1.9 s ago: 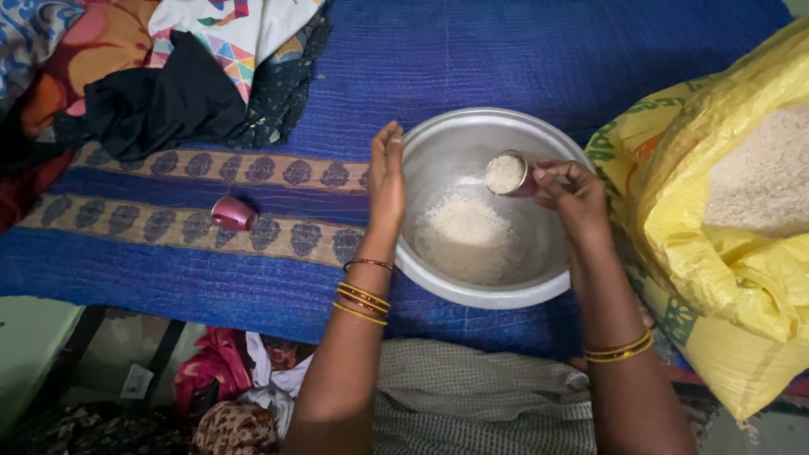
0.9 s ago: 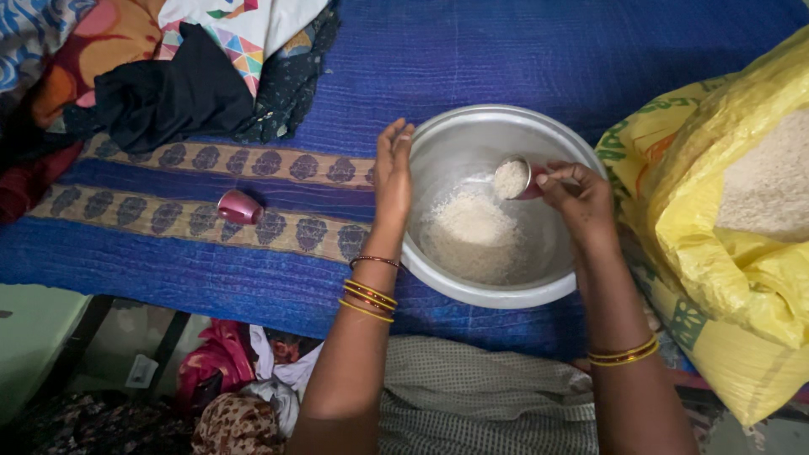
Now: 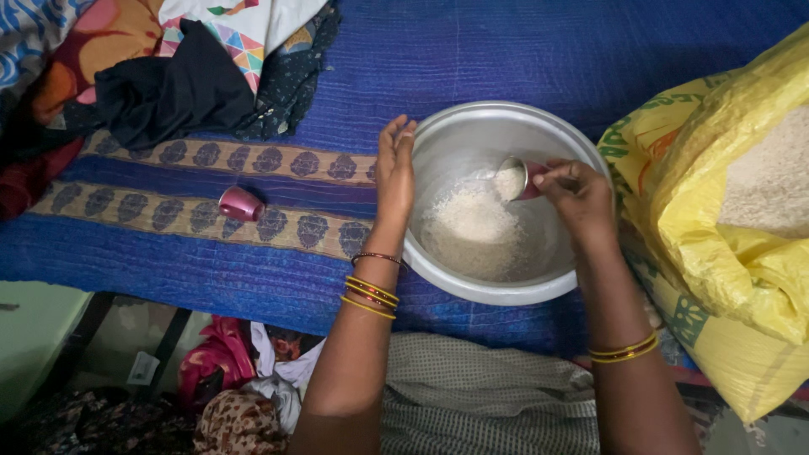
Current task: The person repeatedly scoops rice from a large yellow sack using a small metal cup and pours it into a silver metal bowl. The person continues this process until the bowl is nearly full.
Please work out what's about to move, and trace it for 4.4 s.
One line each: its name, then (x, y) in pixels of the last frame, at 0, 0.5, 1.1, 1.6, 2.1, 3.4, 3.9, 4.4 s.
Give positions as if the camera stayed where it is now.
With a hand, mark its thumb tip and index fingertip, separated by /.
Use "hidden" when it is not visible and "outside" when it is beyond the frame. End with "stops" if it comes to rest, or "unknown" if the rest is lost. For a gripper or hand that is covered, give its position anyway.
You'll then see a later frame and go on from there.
small pink metal cup with handle: (520, 179) (516, 180) (522, 180) (523, 181) (531, 182) outside hidden hidden
left hand: (405, 131)/(403, 118) (407, 132)/(405, 118) (409, 133)/(407, 119) (409, 135)/(408, 121) (410, 136)/(408, 123) (752, 195)/(783, 172) (799, 169)/(727, 170) outside/(730, 135)
right hand: (539, 181)/(541, 181) (537, 181)/(540, 178) (537, 181)/(543, 178) (537, 185)/(546, 177) (531, 188)/(541, 175) outside outside outside

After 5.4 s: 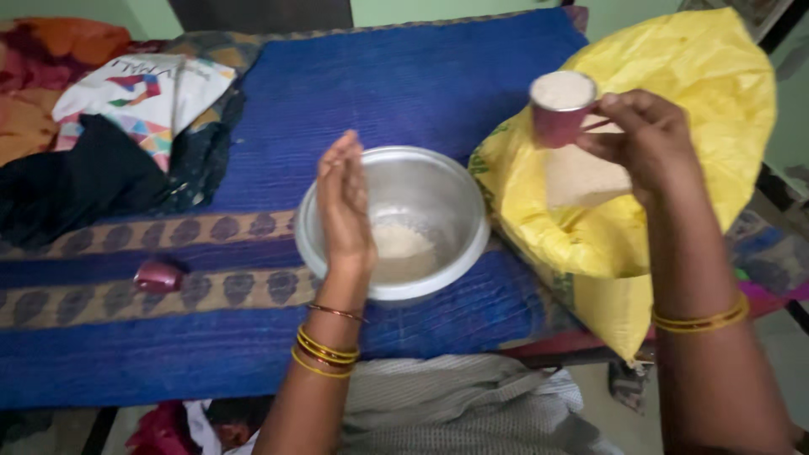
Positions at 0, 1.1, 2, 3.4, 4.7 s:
small pink metal cup with handle: (560, 109) (411, 192) (410, 196) (415, 197) (421, 191)
left hand: (333, 160)/(346, 134) (314, 182)/(317, 174) stops
right hand: (611, 102)/(603, 109) (433, 188)/(436, 194) (430, 193)/(434, 194) (426, 196)/(434, 197) (424, 205)/(427, 193)

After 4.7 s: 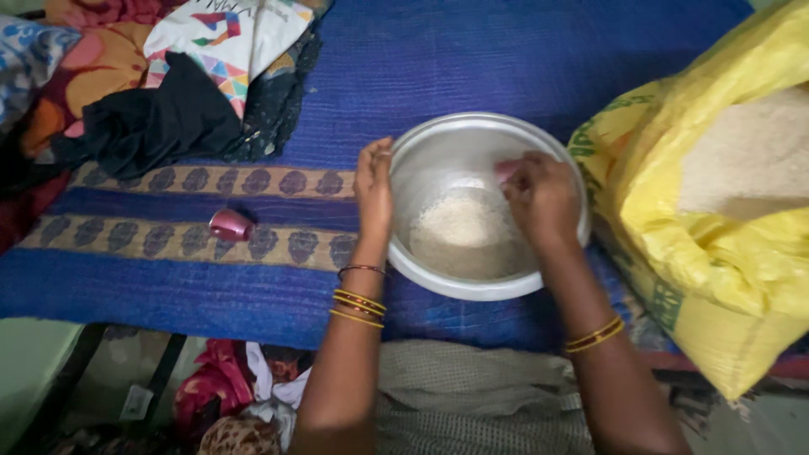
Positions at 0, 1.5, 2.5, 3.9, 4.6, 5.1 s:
small pink metal cup with handle: (508, 174) (713, 183) outside (479, 195) stops
left hand: (382, 152)/(389, 143) (709, 139)/(662, 160) (449, 172)/(473, 147) (389, 153)/(387, 136) (400, 160)/(386, 145) (406, 163)/(391, 145)
right hand: (509, 190)/(515, 178) (713, 161)/(721, 161) outside (503, 184)/(502, 189) (503, 186)/(501, 188) (498, 191)/(501, 191)

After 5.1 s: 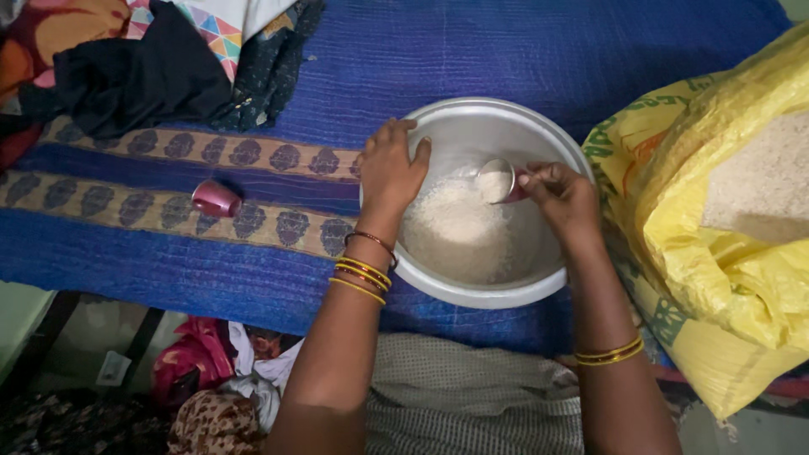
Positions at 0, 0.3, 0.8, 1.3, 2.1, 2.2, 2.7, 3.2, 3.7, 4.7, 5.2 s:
small pink metal cup with handle: (501, 182) (500, 182) (497, 188) (500, 184) (510, 185) (513, 186) (502, 184) (468, 177) (430, 135) (440, 147) (445, 160)
left hand: (425, 142)/(410, 121) (426, 144)/(412, 126) (426, 146)/(413, 129) (426, 148)/(415, 131) (426, 147)/(416, 134) (425, 148)/(415, 135) (426, 149)/(416, 140) (465, 191)/(463, 157) (452, 155)/(430, 149) (456, 167)/(436, 159) (457, 180)/(445, 151)
right hand: (524, 180)/(526, 180) (520, 181)/(523, 179) (518, 184)/(519, 183) (522, 186)/(527, 185) (515, 190)/(530, 174) (517, 190)/(530, 173) (518, 178)/(532, 176) (499, 165)/(498, 178) (474, 236)/(458, 224) (494, 199)/(495, 203) (481, 157)/(475, 158)

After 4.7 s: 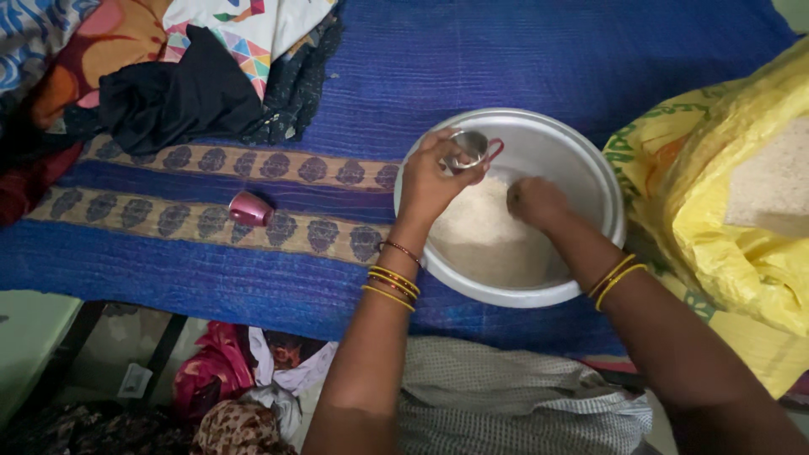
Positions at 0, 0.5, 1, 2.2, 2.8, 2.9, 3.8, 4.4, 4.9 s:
small pink metal cup with handle: (468, 152) (471, 165) (482, 159) (493, 251) (517, 188) (507, 196) outside (783, 167) hidden
left hand: (484, 170)/(464, 163) (485, 183)/(472, 156) (467, 166)/(457, 137) (457, 153)/(437, 129) (463, 151)/(440, 131) (457, 146)/(438, 130) (795, 170)/(773, 155) (766, 162)/(729, 180) (808, 150)/(703, 137)
right hand: (514, 203)/(515, 208) (505, 161)/(499, 162) (504, 159)/(506, 161) (485, 236)/(493, 233) (514, 201)/(512, 182) (521, 202)/(519, 185) outside (758, 174)/(781, 164) (781, 163)/(783, 163)

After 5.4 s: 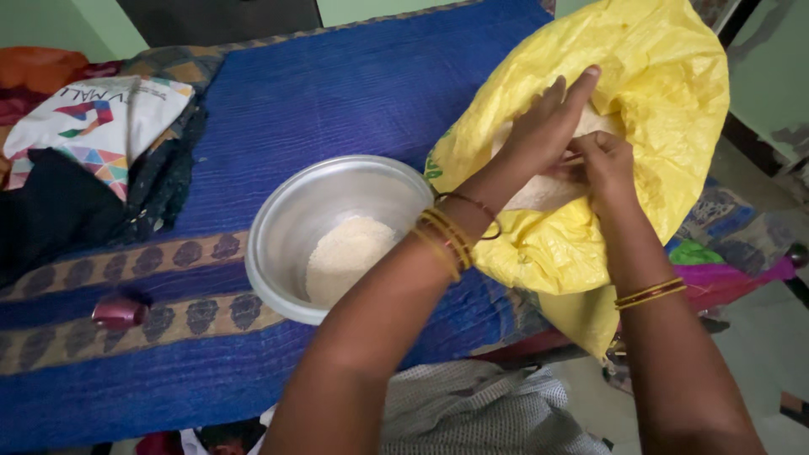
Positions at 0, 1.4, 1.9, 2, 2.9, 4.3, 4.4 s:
left hand: (598, 75)/(560, 74) (284, 208)/(272, 195) (285, 208)/(269, 194) (282, 207)/(264, 194) (292, 213)/(268, 198) stops
right hand: (577, 138)/(571, 150) (380, 204)/(382, 213) (385, 209)/(384, 210) (385, 209)/(385, 209) (380, 210)/(382, 208) (381, 218)/(389, 210) (380, 217)/(388, 209)

